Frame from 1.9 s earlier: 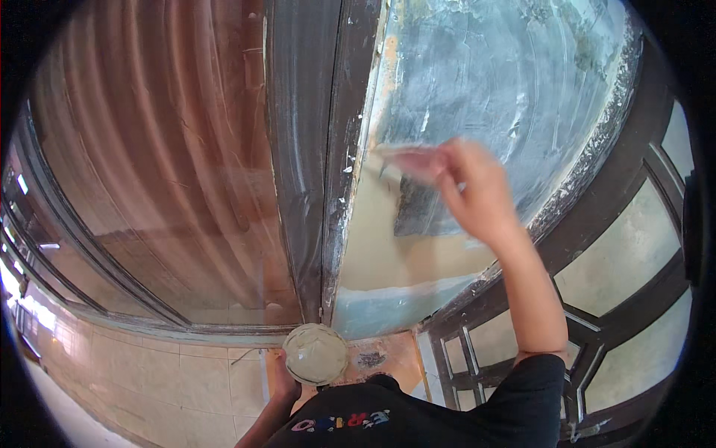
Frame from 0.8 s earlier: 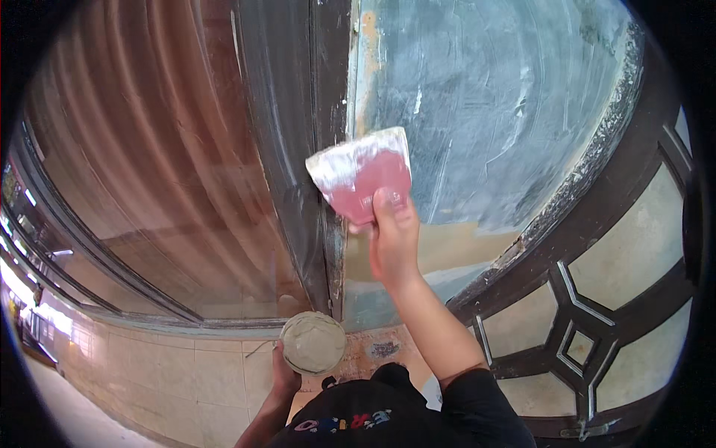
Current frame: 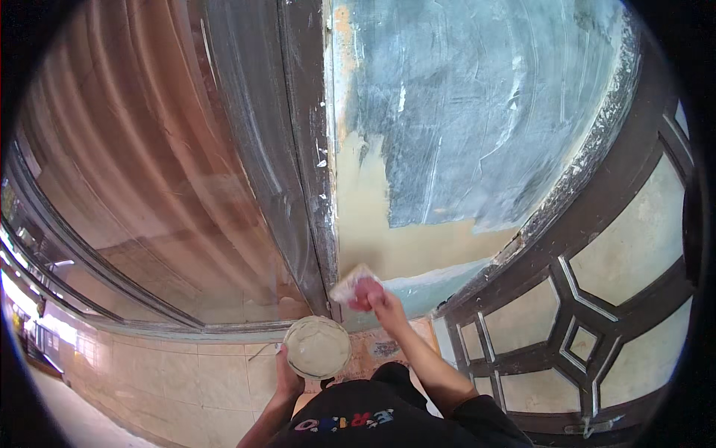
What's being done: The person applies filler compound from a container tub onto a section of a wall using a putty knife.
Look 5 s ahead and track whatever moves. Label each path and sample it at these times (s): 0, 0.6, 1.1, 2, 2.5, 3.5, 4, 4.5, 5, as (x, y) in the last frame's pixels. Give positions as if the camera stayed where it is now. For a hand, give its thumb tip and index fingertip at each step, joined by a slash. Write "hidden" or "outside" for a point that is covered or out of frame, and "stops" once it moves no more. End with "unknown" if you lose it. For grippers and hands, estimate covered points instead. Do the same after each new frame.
red putty knife: (358, 289) (375, 304) (354, 268) (437, 252) (433, 290) (457, 277) (492, 245) (451, 305) (467, 276)
tub of filler compound: (317, 347) (309, 357) (331, 347) (371, 344) (387, 348) (422, 338) stops
left hand: (286, 345)/(304, 336) (275, 356)/(293, 347) (297, 343)/(315, 335) (336, 343)/(353, 332) (355, 350)/(367, 338) (395, 337)/(402, 328) unknown
right hand: (370, 295)/(368, 293) (383, 305)/(379, 306) (373, 271)/(380, 266) (447, 255)/(444, 254) (441, 287)/(436, 288) (465, 273)/(458, 275) (501, 243)/(493, 247) (458, 302)/(455, 305) (477, 267)/(468, 271)

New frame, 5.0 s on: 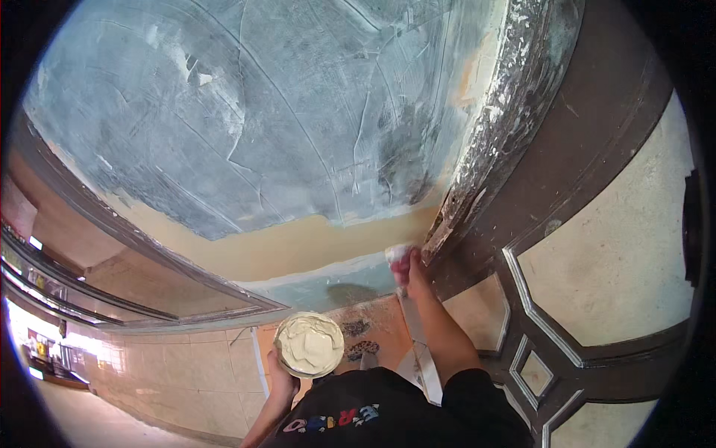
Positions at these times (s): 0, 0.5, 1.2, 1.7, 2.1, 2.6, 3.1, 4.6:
red putty knife: (401, 261) (376, 299) (312, 251) (264, 253) (289, 309) (152, 196) (283, 309) (338, 267)
tub of filler compound: (309, 345) (303, 349) (254, 362) (239, 366) (231, 365) (216, 354) (212, 354) (251, 356)
left hand: (271, 346)/(290, 333) (265, 350)/(283, 337) (221, 363)/(238, 353) (207, 365)/(225, 355) (203, 363)/(218, 355) (189, 349)/(206, 341) (187, 350)/(202, 344) (221, 352)/(238, 344)
right hand: (413, 251)/(403, 255) (385, 302)/(384, 301) (316, 253)/(318, 247) (271, 260)/(273, 254) (295, 310)/(295, 311) (160, 208)/(164, 200) (286, 310)/(286, 306) (343, 265)/(343, 265)

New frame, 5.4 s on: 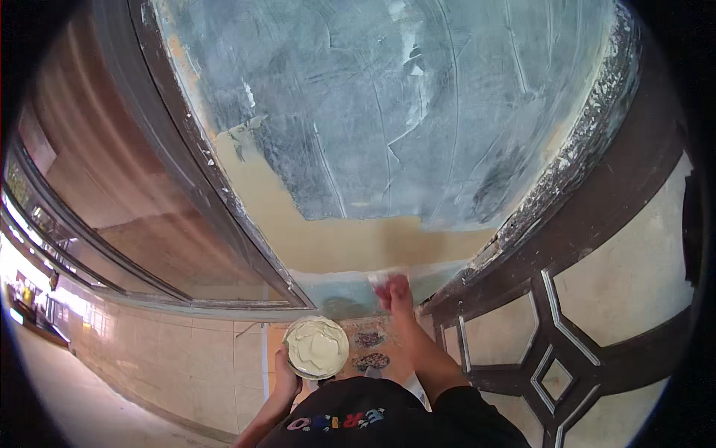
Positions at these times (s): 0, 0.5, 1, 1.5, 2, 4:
red putty knife: (388, 284) (336, 276) (421, 293) (351, 241) (347, 269) (423, 295)
tub of filler compound: (315, 347) (329, 349) (314, 350) (295, 353) (280, 357) (353, 338)
left hand: (281, 344)/(300, 335) (296, 345)/(313, 338) (282, 345)/(299, 338) (262, 347)/(281, 339) (248, 353)/(266, 345) (319, 333)/(335, 324)
right hand: (392, 285)/(393, 282) (350, 281)/(357, 281) (424, 299)/(428, 295) (359, 248)/(358, 245) (357, 272)/(353, 270) (427, 294)/(424, 294)

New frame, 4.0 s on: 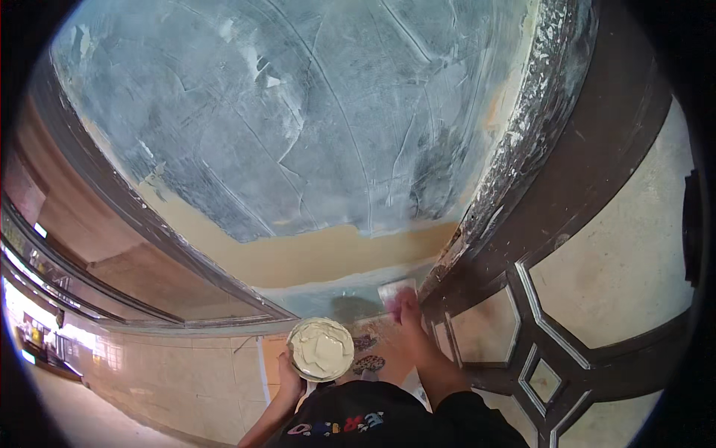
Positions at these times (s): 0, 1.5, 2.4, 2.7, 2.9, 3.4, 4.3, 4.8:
red putty knife: (397, 297) (403, 276) (299, 256) (323, 309) (308, 316) (191, 208) (217, 284) (235, 309)
tub of filler compound: (320, 349) (316, 352) (275, 364) (260, 368) (257, 367) (251, 358) (226, 337) (214, 320)
left hand: (284, 348)/(301, 337) (281, 350)/(297, 341) (241, 363)/(257, 353) (228, 367)/(245, 358) (227, 363)/(245, 355) (222, 357)/(240, 348) (194, 336)/(213, 324) (181, 324)/(197, 309)
right hand: (401, 296)/(398, 296) (410, 270)/(406, 275) (308, 267)/(309, 261) (331, 311)/(335, 311) (317, 315)/(318, 309) (218, 225)/(203, 221) (230, 299)/(227, 290) (257, 331)/(243, 319)

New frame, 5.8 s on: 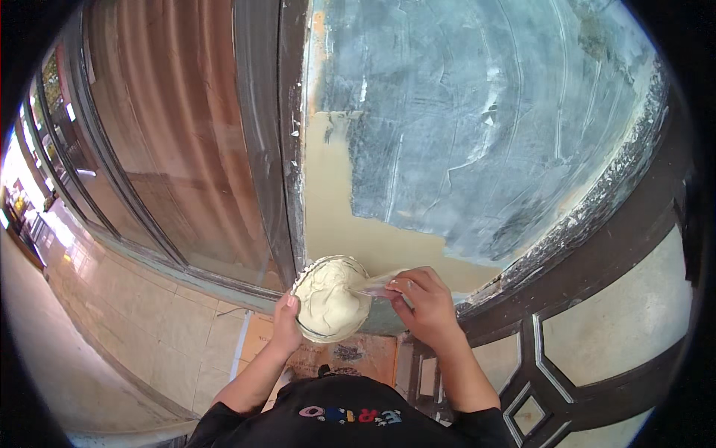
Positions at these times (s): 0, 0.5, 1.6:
red putty knife: (378, 286) (404, 281) (344, 145)
tub of filler compound: (331, 299) (345, 312) (280, 304)
left hand: (292, 294)/(311, 282) (308, 308)/(324, 297) (244, 292)/(263, 288)
right hand: (400, 298)/(395, 286) (412, 282)/(416, 277) (365, 146)/(370, 135)

